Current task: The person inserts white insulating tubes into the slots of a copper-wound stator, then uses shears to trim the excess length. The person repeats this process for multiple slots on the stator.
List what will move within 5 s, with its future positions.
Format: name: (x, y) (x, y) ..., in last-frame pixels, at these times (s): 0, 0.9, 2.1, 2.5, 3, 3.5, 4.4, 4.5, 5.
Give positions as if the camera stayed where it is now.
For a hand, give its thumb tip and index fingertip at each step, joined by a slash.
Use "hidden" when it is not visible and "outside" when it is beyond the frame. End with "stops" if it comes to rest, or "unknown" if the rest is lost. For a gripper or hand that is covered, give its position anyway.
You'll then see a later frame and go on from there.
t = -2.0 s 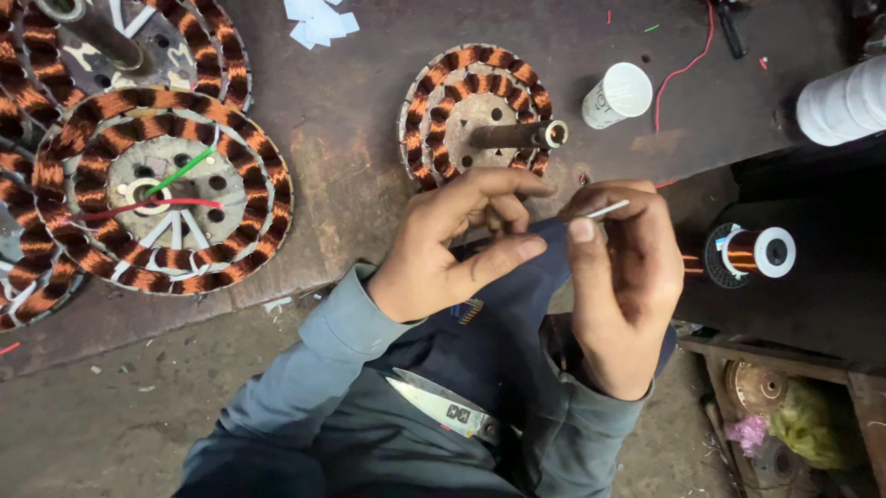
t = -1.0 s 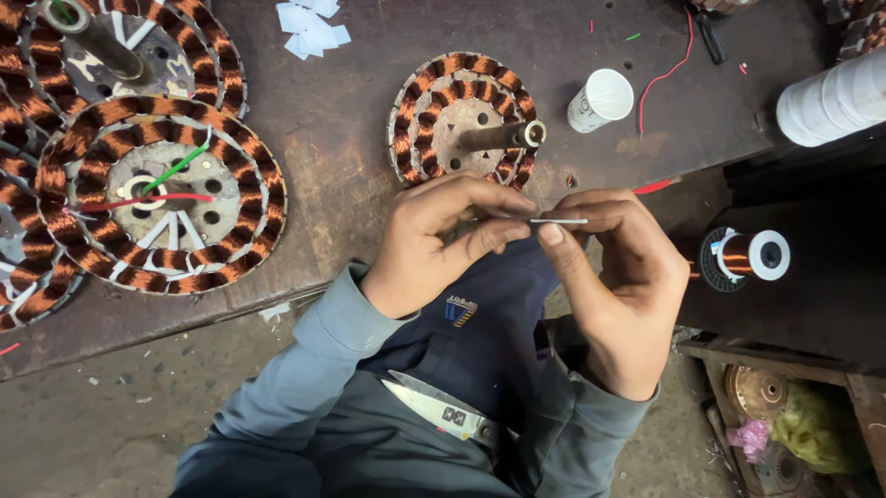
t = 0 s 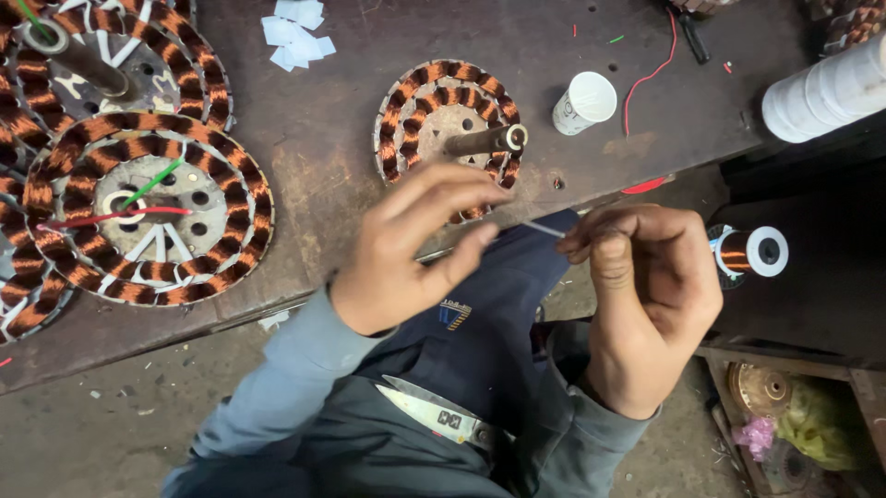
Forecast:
white insulating tube: (544, 228) hidden hidden hidden hidden (472, 203) (480, 202) (477, 202) hidden
left hand: (486, 233)/(493, 200) (487, 199)/(497, 182) (470, 197)/(468, 185) (473, 205)/(473, 184) (451, 198)/(465, 173) (466, 208)/(469, 167) (471, 204)/(469, 165) (470, 206)/(472, 161) (464, 204)/(460, 157)
right hand: (603, 230)/(609, 241) (606, 236)/(606, 248) (501, 221)/(502, 198) (491, 214)/(496, 196) (499, 221)/(501, 202) (481, 218)/(492, 196) (512, 215)/(519, 203) (521, 211)/(527, 201) (605, 206)/(621, 205)

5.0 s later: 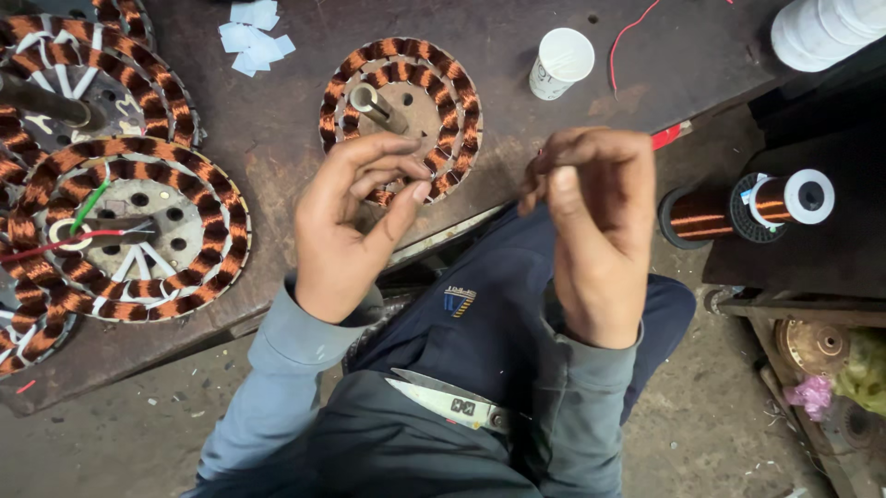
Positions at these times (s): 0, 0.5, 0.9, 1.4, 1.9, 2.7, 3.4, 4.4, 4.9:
copper-wound stator with metal shaft: (401, 119) (389, 129) (393, 125) (399, 121) (405, 121) (390, 128) (405, 147) (403, 152) (417, 142)
white insulating tube: hidden hidden hidden hidden hidden (581, 33) (824, 269) (486, 185) (475, 181)
left hand: (421, 191)/(406, 143) (430, 196)/(406, 150) (410, 203)/(404, 167) (400, 204)/(395, 152) (398, 199)/(393, 151) (400, 209)/(369, 158) (484, 245)/(470, 201) (407, 255)/(397, 233) (430, 274)/(419, 265)
right hand: (555, 174)/(572, 170) (695, 185)/(708, 182) (576, 93)/(577, 71) (568, 88)/(569, 72) (553, 91)/(559, 76) (600, 41)/(610, 26) (806, 270)/(813, 266) (477, 192)/(493, 190) (467, 195)/(482, 193)

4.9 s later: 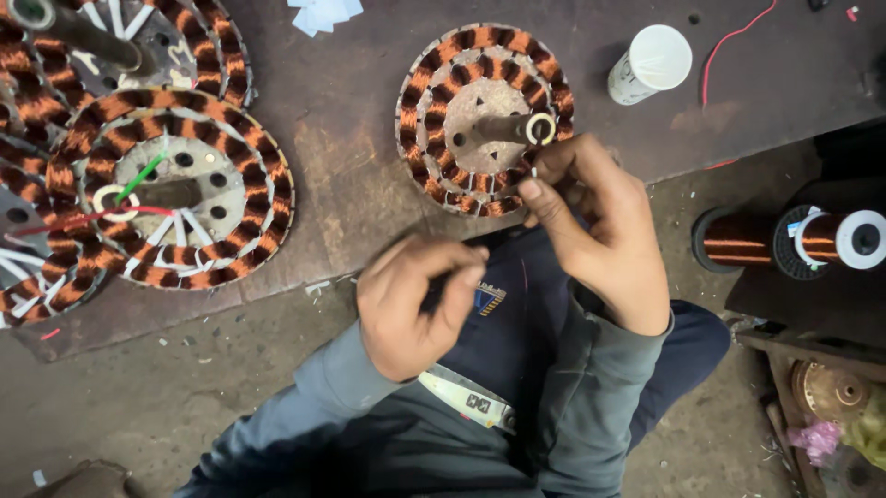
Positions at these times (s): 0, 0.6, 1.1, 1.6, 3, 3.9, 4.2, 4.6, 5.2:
white insulating tube: (534, 172) (590, 293) (698, 312) (698, 336) (671, 328) (685, 326) (677, 325) (623, 323) (686, 323)
left hand: (472, 264)/(462, 253) (550, 329)/(543, 306) (564, 316)/(554, 288) (567, 322)/(556, 296) (564, 318)/(558, 295) (563, 317)/(559, 296) (565, 317)/(559, 296) (565, 325)/(559, 295) (583, 332)/(575, 313)
right hand: (523, 185)/(540, 186) (588, 308)/(606, 287) (710, 328)/(748, 312) (717, 341)/(755, 313) (677, 335)/(712, 324) (705, 335)/(737, 313) (690, 338)/(722, 316) (620, 332)/(646, 327) (689, 325)/(744, 323)

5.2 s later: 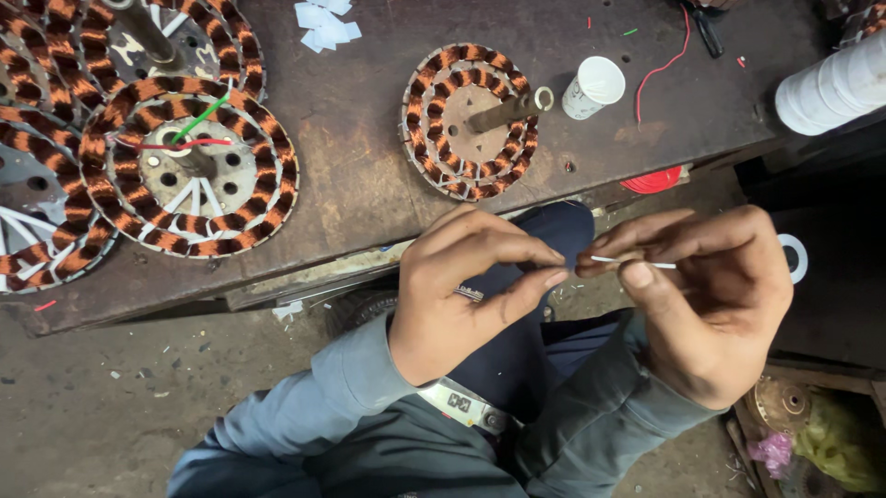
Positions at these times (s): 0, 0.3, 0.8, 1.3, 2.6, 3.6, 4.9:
white insulating tube: (633, 261) (650, 269) (645, 273) (637, 270) (607, 262) (535, 253) (464, 194)
left hand: (555, 275)/(548, 255) (562, 280)/(555, 257) (563, 283)/(555, 258) (563, 282)/(553, 258) (551, 296)/(552, 248) (508, 257)/(511, 229) (522, 322)/(516, 302)
right hand: (635, 262)/(674, 256) (658, 267)/(699, 251) (648, 269)/(695, 265) (645, 265)/(688, 253) (603, 272)/(637, 270) (594, 290)/(613, 282) (478, 201)/(482, 187)

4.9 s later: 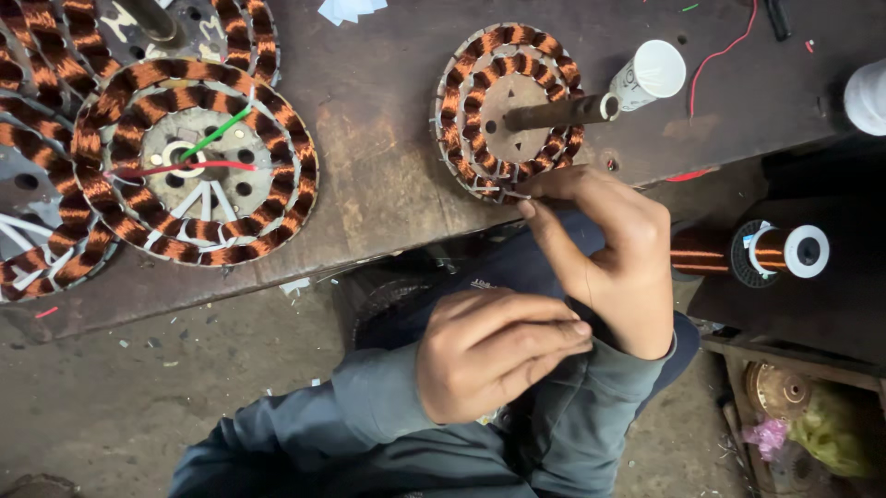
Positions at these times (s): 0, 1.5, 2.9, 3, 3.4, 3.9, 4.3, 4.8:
copper-wound stator with metal shaft: (508, 112) (508, 112) (504, 95) (502, 95) (506, 97) (510, 102) (520, 107) (528, 109)
white insulating tube: (516, 195) (501, 193) (519, 180) (517, 181) (503, 178) (508, 181) (515, 179) hidden
left hand: (574, 350)/(574, 331) (575, 358)/(583, 343) (472, 166)/(439, 110) (472, 165)/(437, 111) (475, 167)/(442, 110) (478, 174)/(456, 115) (486, 167)/(467, 117) (489, 173)/(471, 126)
right hand: (532, 205)/(540, 190) (520, 200)/(524, 191) (521, 181)/(523, 171) (520, 182)/(522, 170) (517, 183)/(519, 170) (519, 186)/(528, 183) (528, 187)/(538, 184) (663, 206)/(662, 193)

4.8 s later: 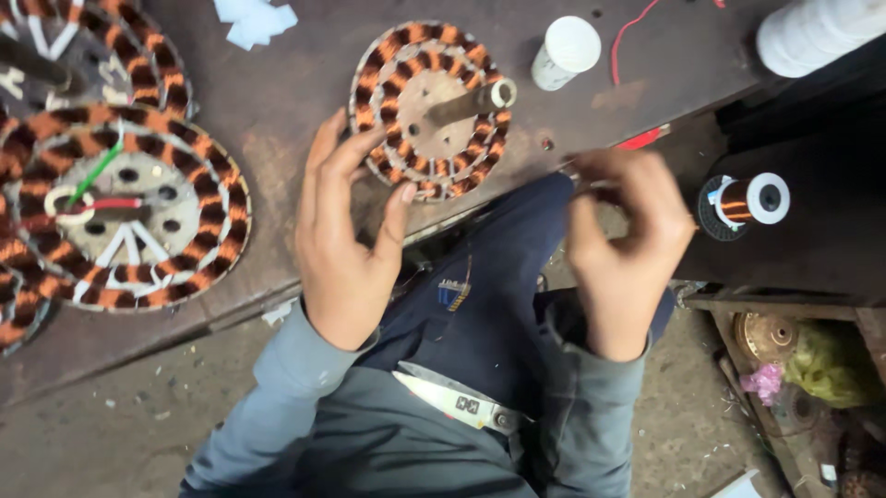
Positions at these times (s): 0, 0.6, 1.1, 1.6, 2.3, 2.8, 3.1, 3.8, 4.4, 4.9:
copper-wound stator with metal shaft: (429, 111) (430, 115) (434, 110) (446, 121) (461, 135) (445, 119) stops
white insulating tube: hidden hidden hidden (664, 118) (651, 200) (630, 197) (638, 194) (681, 186) (656, 183) (593, 190)
left hand: (403, 183)/(368, 141) (405, 191)/(370, 139) (408, 186)/(373, 132) (415, 167)/(454, 129) (504, 207)/(505, 190) (523, 226)/(521, 206) (528, 229)/(520, 212) (524, 227)/(514, 213) (524, 223)/(514, 209) (522, 218)/(515, 203)
right hand: (586, 181)/(581, 170) (568, 58)/(557, 43) (578, 44)/(589, 39) (673, 120)/(679, 126) (654, 202)/(678, 204) (635, 202)/(669, 193) (652, 199)/(681, 193) (697, 199)/(716, 192) (671, 190)/(693, 185) (604, 202)/(635, 183)

